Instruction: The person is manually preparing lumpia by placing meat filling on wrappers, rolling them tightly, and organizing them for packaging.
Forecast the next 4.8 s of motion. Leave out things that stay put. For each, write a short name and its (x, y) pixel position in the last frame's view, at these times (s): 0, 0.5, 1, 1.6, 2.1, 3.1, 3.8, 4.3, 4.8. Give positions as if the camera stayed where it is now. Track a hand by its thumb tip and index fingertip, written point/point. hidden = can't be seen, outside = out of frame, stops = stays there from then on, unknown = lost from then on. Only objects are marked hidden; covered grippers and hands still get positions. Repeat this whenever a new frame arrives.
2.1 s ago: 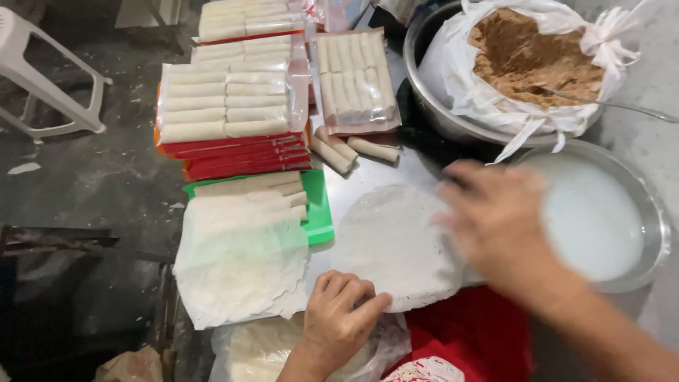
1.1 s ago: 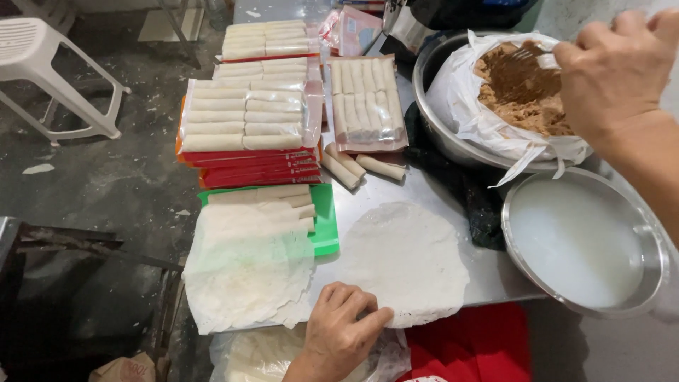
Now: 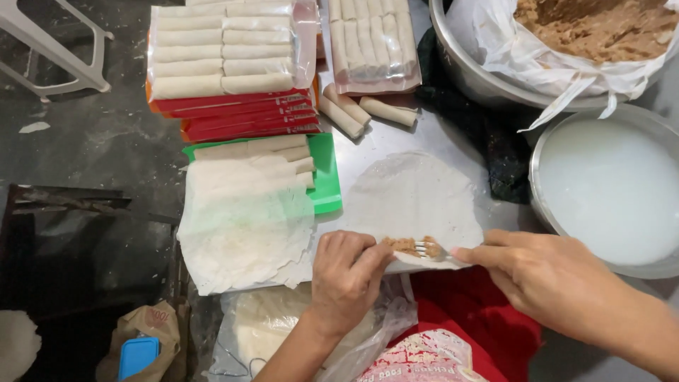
metal fork: (448, 253) (435, 253) (434, 250) (451, 225) (444, 238) (636, 18) (620, 52) stops
lumpia wrapper / lumpia roll: (412, 210) (406, 220) (405, 220) (402, 220) (403, 219) (413, 205) (406, 204) (406, 199) (393, 198)
left hand: (395, 253)/(384, 251) (377, 263)/(385, 273) (377, 264)/(384, 274) (379, 263)/(383, 275) (380, 263)/(382, 275) (404, 221)/(384, 227) (392, 245)/(399, 252) (395, 229)/(406, 229) (398, 240)/(411, 229)
right hand: (487, 269)/(455, 252) (480, 266)/(452, 251) (478, 260)/(449, 247) (503, 261)/(470, 232) (491, 270)/(458, 243) (677, 13)/(644, 14) (419, 251)/(410, 248) (430, 231)/(418, 223) (427, 229)/(410, 212)

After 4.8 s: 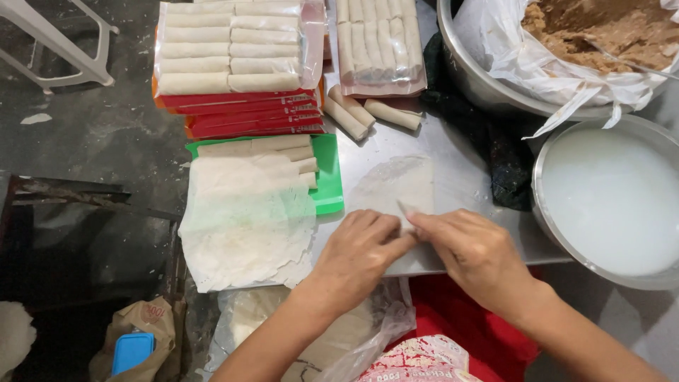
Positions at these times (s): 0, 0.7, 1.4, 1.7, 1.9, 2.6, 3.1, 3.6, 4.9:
lumpia wrapper / lumpia roll: (397, 202) (406, 202) (409, 196) (409, 191) (409, 190) (405, 179) (407, 160) (411, 228) (399, 187)
left hand: (401, 244)/(413, 233) (384, 232)/(400, 230) (391, 216)/(385, 225) (385, 196)/(385, 207) (383, 193)/(383, 200) (375, 182)/(378, 187) (381, 170)/(384, 152) (396, 227)/(391, 226) (192, 161)/(194, 154)
right hand: (430, 234)/(414, 217) (424, 235)/(417, 217) (422, 213)/(416, 214) (424, 200)/(418, 206) (424, 190)/(419, 195) (425, 180)/(419, 181) (416, 174)/(414, 150) (425, 237)/(420, 218) (290, 25)/(301, 30)

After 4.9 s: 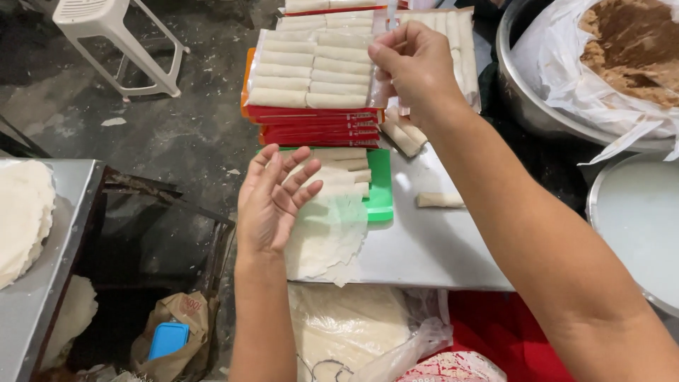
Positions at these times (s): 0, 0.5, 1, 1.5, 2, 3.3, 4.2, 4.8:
red and clear lumpia pack: (314, 70) (439, 231) (460, 254) (459, 245) (457, 253) (452, 260) (451, 248) (450, 252)
lumpia roll: hidden hidden (423, 284) (422, 276) (423, 276) (440, 279) (443, 275) (535, 168)
left hand: (277, 156)/(276, 151) (370, 254)/(347, 208) (400, 273)/(376, 230) (397, 267)/(383, 230) (418, 266)/(406, 227) (455, 290)/(418, 235) (393, 264)/(388, 225) (386, 265)/(386, 249)
right hand: (371, 48)/(380, 52) (530, 246)/(529, 246) (535, 274)/(519, 254) (521, 274)/(518, 270) (493, 290)/(462, 279) (469, 298)/(440, 263) (468, 282)/(461, 269) (551, 175)/(561, 151)

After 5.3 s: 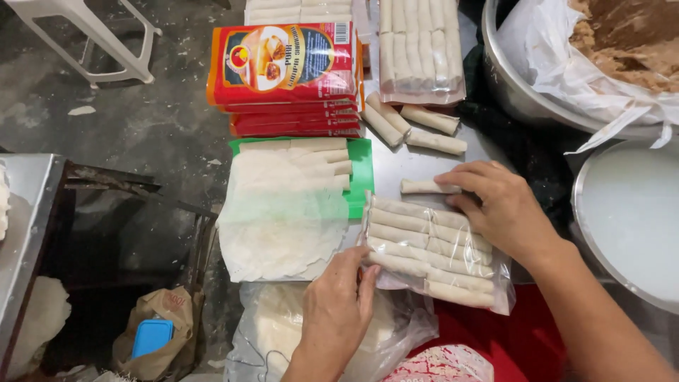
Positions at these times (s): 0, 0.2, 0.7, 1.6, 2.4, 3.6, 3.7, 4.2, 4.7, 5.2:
lumpia wrapper / lumpia roll: (430, 186) (473, 174) (520, 295) (458, 268) (447, 243) (431, 230) (429, 227) (417, 212) (399, 192) (397, 191)
red and clear lumpia pack: (435, 253) (449, 245) (458, 224) (447, 219) (444, 215) (439, 212) (440, 212) (431, 211) (427, 212) (424, 211)
left hand: (375, 268)/(367, 252) (392, 252)/(386, 247) (385, 192)/(398, 189) (464, 286)/(451, 295) (453, 282)/(446, 284) (461, 290)/(458, 288) (456, 286)/(451, 285) (456, 288)/(456, 287) (437, 279)/(435, 279) (440, 281)/(437, 281)
right hand: (450, 197)/(439, 182) (499, 196)/(493, 166) (543, 316)/(538, 292) (477, 295)/(470, 273) (476, 280)/(498, 262) (452, 257)/(447, 242) (469, 292)/(466, 283) (449, 232)/(450, 211) (431, 233)/(448, 217) (427, 266)/(419, 222)

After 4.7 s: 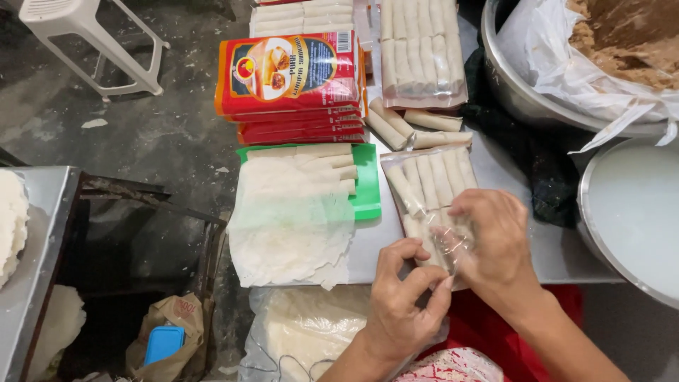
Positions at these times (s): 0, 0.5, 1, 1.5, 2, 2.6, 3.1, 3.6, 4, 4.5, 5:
red and clear lumpia pack: (433, 210) (430, 210) (429, 200) (438, 208) (444, 208) (524, 122) (283, 58) (292, 54) (288, 60) stops
left hand: (444, 275)/(442, 275) (447, 276)/(443, 276) (433, 270)/(436, 258) (437, 254)/(423, 211) (452, 270)/(442, 266) (500, 57)/(486, 69) (220, 50)/(201, 33) (224, 53)/(234, 38) (285, 32)/outside (198, 133)/(185, 121) (246, 224)/(240, 225)
right hand: (437, 231)/(454, 215) (435, 264)/(425, 220) (424, 253)/(406, 207) (507, 265)/(500, 257) (479, 309)/(505, 253) (553, 41)/outside (462, 206)/(456, 194) (458, 208)/(449, 205) (447, 204)/(439, 200) (431, 207)/(422, 204) (425, 209)/(417, 187)

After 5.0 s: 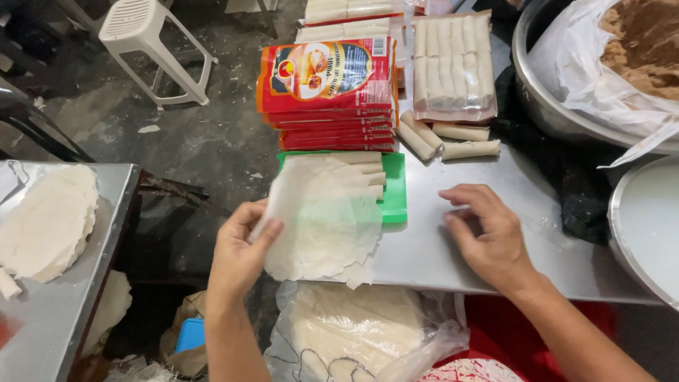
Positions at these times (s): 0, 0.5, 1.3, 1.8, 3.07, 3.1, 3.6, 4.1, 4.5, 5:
thin stack of lumpia wrappers: (321, 221) (449, 253) (470, 245) (470, 263) (472, 258) (472, 261) (485, 263) (485, 269) (484, 266) (484, 275)
torn wrapper scrap: hidden hidden hidden hidden hidden hidden hidden (426, 255) (353, 300) hidden
left hand: (282, 220)/(277, 220) (321, 214)/(383, 221) (404, 263)/(399, 224) (448, 264)/(440, 222) (457, 269)/(427, 225) (456, 267)/(429, 225) (449, 259)/(444, 252) (429, 236)/(428, 228) (359, 262)/(361, 263) (402, 293)/(378, 227)
right hand: (448, 216)/(441, 194) (486, 203)/(486, 193) (444, 278)/(440, 266) (480, 266)/(473, 248) (487, 251)/(471, 247) (487, 249)/(470, 247) (478, 264)/(479, 229) (480, 264)/(479, 234) (497, 245)/(494, 226) (502, 253)/(489, 262)

